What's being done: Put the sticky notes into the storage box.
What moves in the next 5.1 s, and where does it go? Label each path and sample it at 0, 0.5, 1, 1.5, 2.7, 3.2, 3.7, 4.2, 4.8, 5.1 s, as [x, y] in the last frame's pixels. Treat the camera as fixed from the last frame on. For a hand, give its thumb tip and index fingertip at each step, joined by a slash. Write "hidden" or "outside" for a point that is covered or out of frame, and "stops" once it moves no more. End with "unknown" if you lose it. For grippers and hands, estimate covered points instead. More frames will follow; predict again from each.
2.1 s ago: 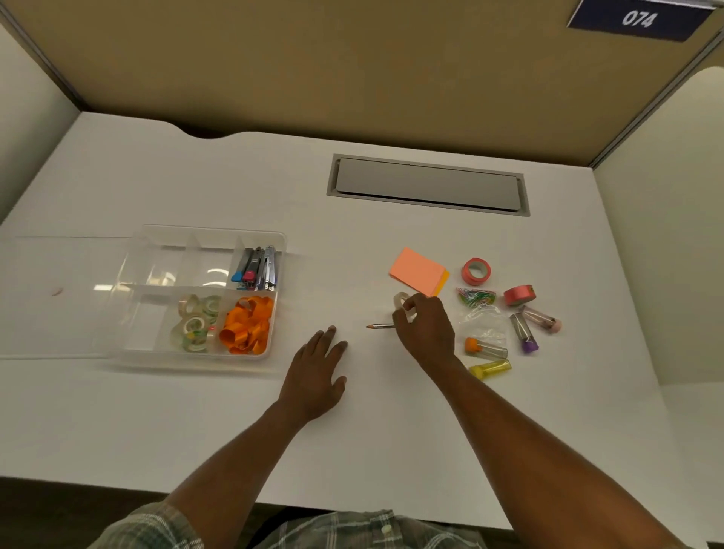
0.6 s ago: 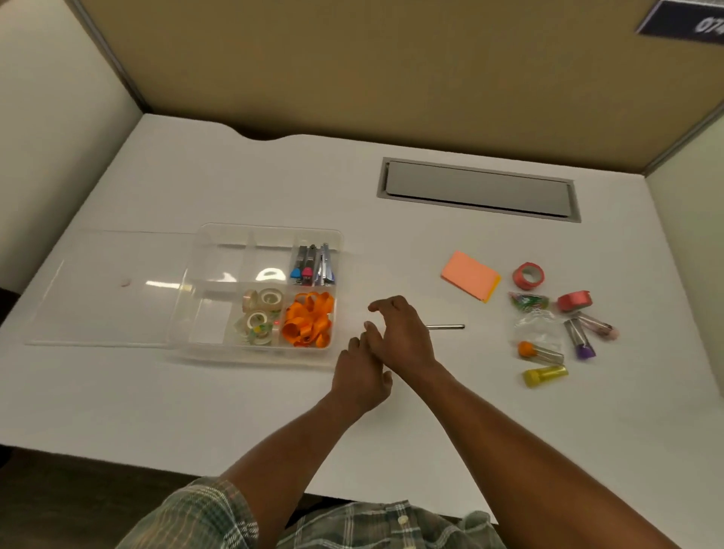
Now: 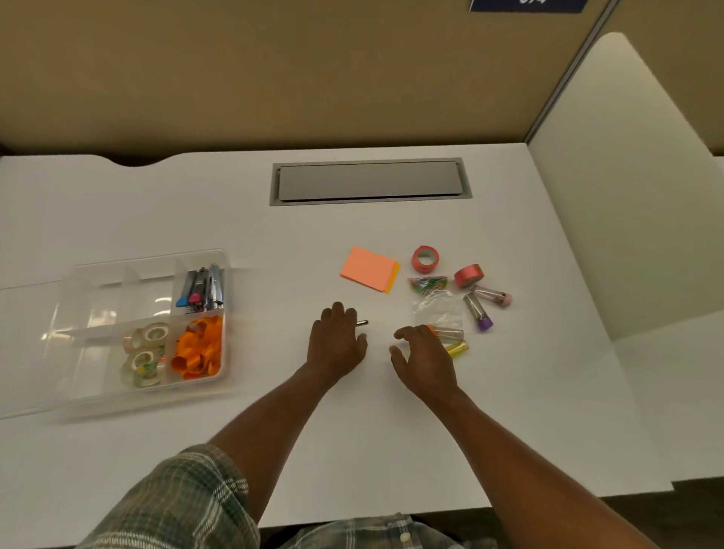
orange sticky notes: [370, 269] [370, 269] [383, 262] [403, 256] [373, 283] [326, 302] [304, 352] [306, 336] [249, 319] [235, 319]
left hand: [362, 335]/[349, 325] [364, 275]/[343, 273] [366, 257]/[361, 256] [377, 241]/[371, 224] [350, 275]/[342, 273] [302, 310]/[301, 304] [287, 361]/[290, 352] [270, 345]/[274, 337] [221, 328]/[214, 307] [198, 335]/[198, 324]
right hand: [393, 349]/[397, 337] [386, 314]/[394, 295] [385, 292]/[399, 269] [419, 260]/[421, 261] [397, 293]/[394, 276] [337, 309]/[330, 298] [328, 352]/[321, 344] [328, 328]/[315, 321] [257, 302]/[250, 279] [241, 300]/[242, 280]

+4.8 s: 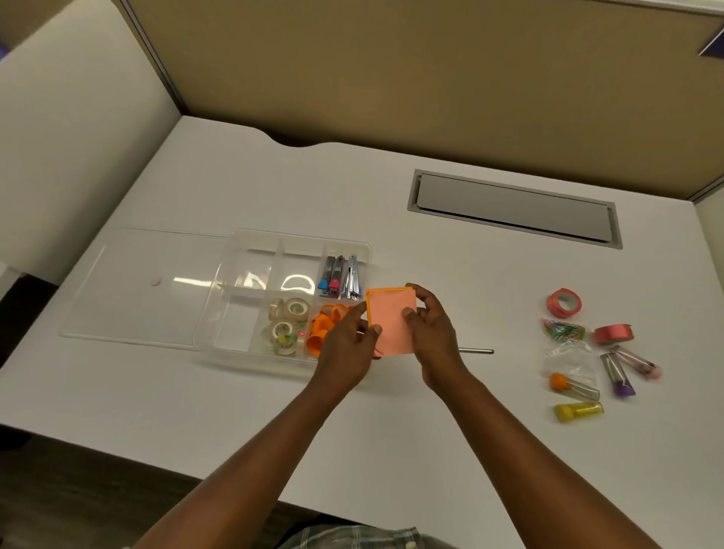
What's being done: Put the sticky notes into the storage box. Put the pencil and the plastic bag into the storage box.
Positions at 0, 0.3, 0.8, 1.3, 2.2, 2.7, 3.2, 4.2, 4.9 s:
orange sticky notes: [391, 320] [375, 315] [297, 267] [301, 271] [299, 276] stops
short pencil: [472, 351] [472, 351] [472, 351] [472, 351] [472, 351] [472, 351] [486, 355] [459, 288] [296, 266]
plastic bag of paper clips: [567, 344] [567, 344] [567, 344] [567, 344] [567, 344] [567, 344] [566, 341] [494, 321] [332, 258]
left hand: [376, 324]/[366, 301] [350, 324]/[348, 313] [271, 281]/[274, 276] [273, 277]/[277, 275] [435, 309]/[427, 310] [480, 356]/[479, 345] [472, 355]/[473, 351] [470, 297]/[467, 290] [308, 277]/[309, 274]
right hand: [410, 308]/[410, 284] [393, 301]/[396, 281] [327, 274]/[332, 261] [318, 290]/[324, 279] [442, 328]/[445, 319] [544, 374]/[544, 369] [542, 374]/[543, 356] [519, 317]/[511, 297] [365, 240]/[353, 252]

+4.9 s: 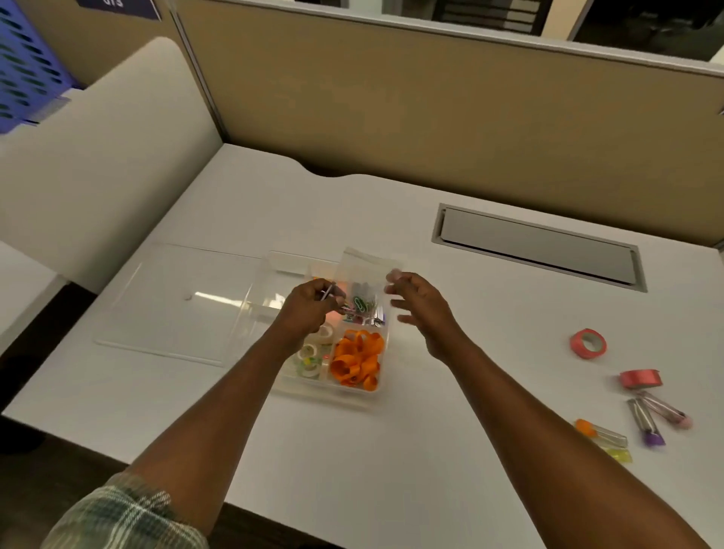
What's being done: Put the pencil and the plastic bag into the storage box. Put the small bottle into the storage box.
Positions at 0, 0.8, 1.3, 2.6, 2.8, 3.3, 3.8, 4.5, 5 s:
short pencil: [328, 291] [308, 277] hidden hidden hidden hidden [314, 298] stops
plastic bag of paper clips: [362, 285] [328, 280] [333, 286] [328, 294] [328, 295] [344, 289] [327, 291] stops
small bottle with orange cap: [601, 434] [601, 434] [601, 434] [601, 434] [601, 434] [601, 434] [601, 434] [601, 434] [590, 408]
left hand: [338, 301]/[339, 299] [300, 283]/[308, 284] [312, 279]/[310, 274] [311, 307]/[309, 307] [314, 309]/[310, 316] [337, 296]/[336, 294] [496, 361]/[490, 343] [593, 432]/[584, 421] [584, 414]/[578, 402]
right hand: [397, 270]/[383, 280] [344, 273]/[342, 280] [351, 270]/[344, 270] [330, 310]/[330, 303] [319, 315]/[329, 314] [345, 303]/[348, 286] [504, 376]/[516, 351] [662, 451]/[673, 432] [643, 435]/[653, 434]

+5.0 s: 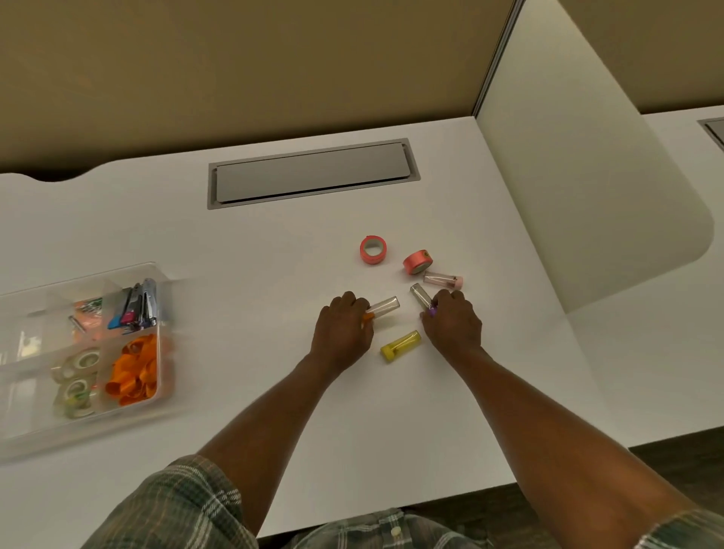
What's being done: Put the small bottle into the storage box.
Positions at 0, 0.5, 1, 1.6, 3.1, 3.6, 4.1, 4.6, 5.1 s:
small bottle with orange cap: [380, 309] [286, 295] [74, 337] outside [23, 351] stops
small bottle with purple cap: [424, 299] [326, 281] [147, 313] [45, 333] [44, 327] stops
small yellow bottle: [400, 346] [400, 346] [400, 346] [400, 346] [400, 346] [400, 346] [400, 337] [309, 310] [155, 326]
small bottle with pink cap: [443, 280] [443, 280] [443, 280] [443, 280] [443, 280] [438, 283] [432, 287] [350, 293] [198, 302]
left hand: [366, 319]/[362, 310] [275, 311]/[273, 299] [54, 360]/[51, 350] outside [232, 275]/[229, 280] [387, 307]/[374, 301] [401, 344]/[391, 331] [304, 306]/[298, 298] [134, 322]/[132, 313]
right hand: [425, 312]/[435, 306] [323, 297]/[330, 290] [123, 335]/[132, 320] [7, 340]/[49, 330] [265, 283]/[269, 286] [423, 296]/[430, 284] [438, 310]/[430, 299] [333, 301]/[333, 289] [169, 300]/[179, 295]

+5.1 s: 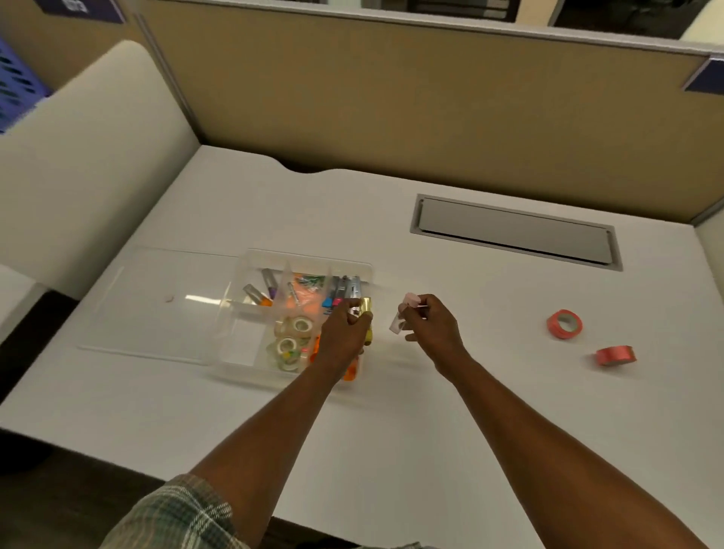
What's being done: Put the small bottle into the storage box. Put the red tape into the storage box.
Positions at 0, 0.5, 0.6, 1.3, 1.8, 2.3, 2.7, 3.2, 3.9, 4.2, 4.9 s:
small yellow bottle: [366, 319] [242, 297] [239, 288] [252, 281] stops
small bottle with pink cap: [404, 312] [290, 278] [278, 279] [264, 279] stops
red tape roll: [565, 324] [565, 324] [565, 324] [565, 324] [565, 324] [565, 324] [565, 324] [560, 322] [506, 356] [431, 353] [258, 318]
red tape roll: [615, 355] [615, 355] [615, 355] [615, 355] [615, 355] [615, 355] [615, 355] [600, 355] [552, 364] [468, 347] [280, 317]
left hand: [367, 312]/[363, 304] [242, 297]/[241, 287] [227, 291]/[232, 276] [254, 289]/[247, 277] [335, 284]/[330, 275] [473, 324]/[469, 311] [558, 363]/[554, 344] [567, 375]/[558, 351] [523, 380]/[518, 370] [426, 348]/[431, 343] [246, 320]/[245, 312]
right hand: [403, 306]/[407, 304] [282, 277]/[291, 273] [268, 278]/[276, 272] [269, 272]/[277, 261] [341, 281]/[343, 270] [503, 332]/[502, 330] [607, 370]/[618, 356] [618, 371]/[625, 343] [565, 368]/[570, 348] [471, 346]/[471, 338] [265, 309]/[273, 303]

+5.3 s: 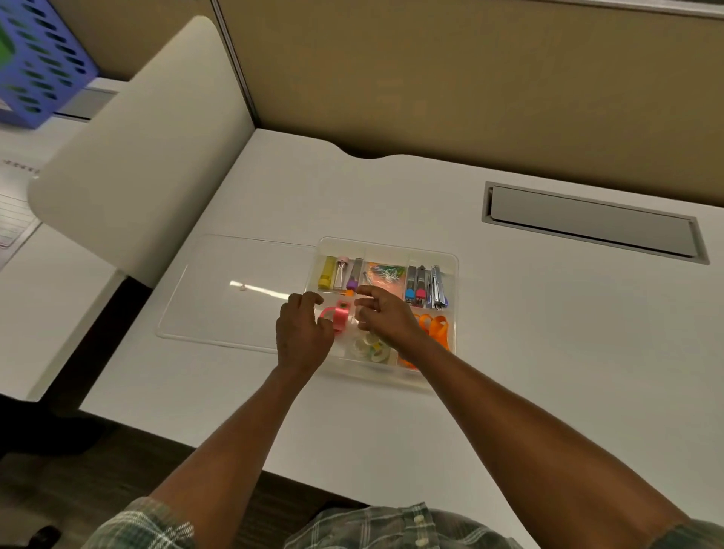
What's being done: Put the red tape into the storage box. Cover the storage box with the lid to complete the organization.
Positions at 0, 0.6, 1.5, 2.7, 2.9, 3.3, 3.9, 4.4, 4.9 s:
clear compartment storage box: [379, 310] [380, 312] [497, 338] stops
clear plastic lid: [239, 289] [239, 289] [239, 289] [295, 319] [305, 322] [315, 315] [382, 217] [494, 261] [483, 322]
left hand: [324, 319]/[318, 303] [329, 306]/[304, 292] [443, 322]/[418, 308] [366, 349]/[361, 349] [307, 330]/[283, 322] [259, 327]/[236, 341] [292, 229]/[304, 237] [420, 224]/[432, 231] [427, 308]/[418, 302]
right hand: [357, 311]/[356, 291] [442, 311]/[459, 290] [579, 363]/[574, 352] [367, 327]/[379, 316] [364, 330]/[381, 319] [366, 319]/[385, 314] [481, 251]/[474, 239] [643, 279]/[618, 267] [581, 336]/[587, 332]

